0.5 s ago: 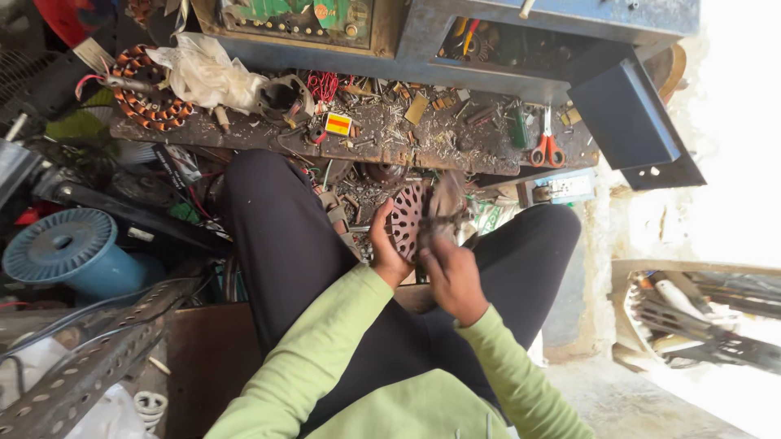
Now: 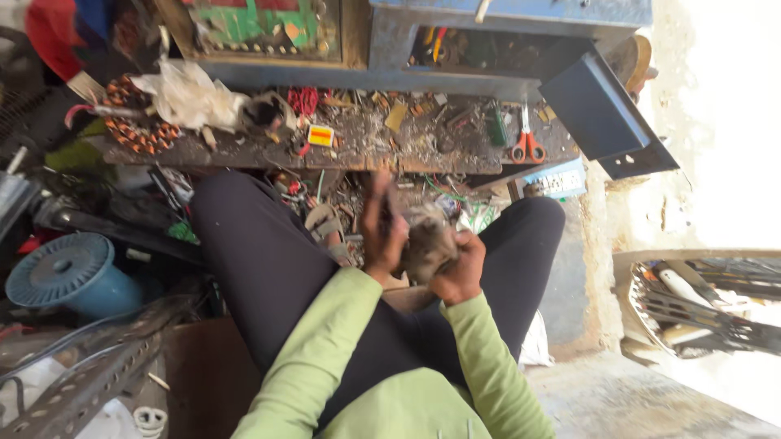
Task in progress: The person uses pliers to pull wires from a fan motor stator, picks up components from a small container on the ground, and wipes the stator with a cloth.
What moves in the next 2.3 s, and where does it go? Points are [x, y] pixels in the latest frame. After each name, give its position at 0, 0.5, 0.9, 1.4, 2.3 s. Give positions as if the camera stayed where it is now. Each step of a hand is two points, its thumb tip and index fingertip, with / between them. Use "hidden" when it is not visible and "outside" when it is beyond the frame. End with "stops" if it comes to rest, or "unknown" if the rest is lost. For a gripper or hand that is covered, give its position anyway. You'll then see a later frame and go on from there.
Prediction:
round slotted metal fan stator with shaft: [390, 222] [310, 216] [178, 282] [129, 297] [440, 238]
dirty brown cloth rag: [428, 246] [402, 238] [276, 153] [122, 169] hidden
left hand: [397, 227]/[383, 186] [254, 219]/[285, 168] [108, 315]/[131, 232] [53, 351]/[59, 269] [401, 234]/[383, 173]
right hand: [454, 235]/[428, 225] [450, 231]/[426, 212] [339, 96]/[293, 110] [138, 172]/[139, 155] [473, 213]/[442, 202]

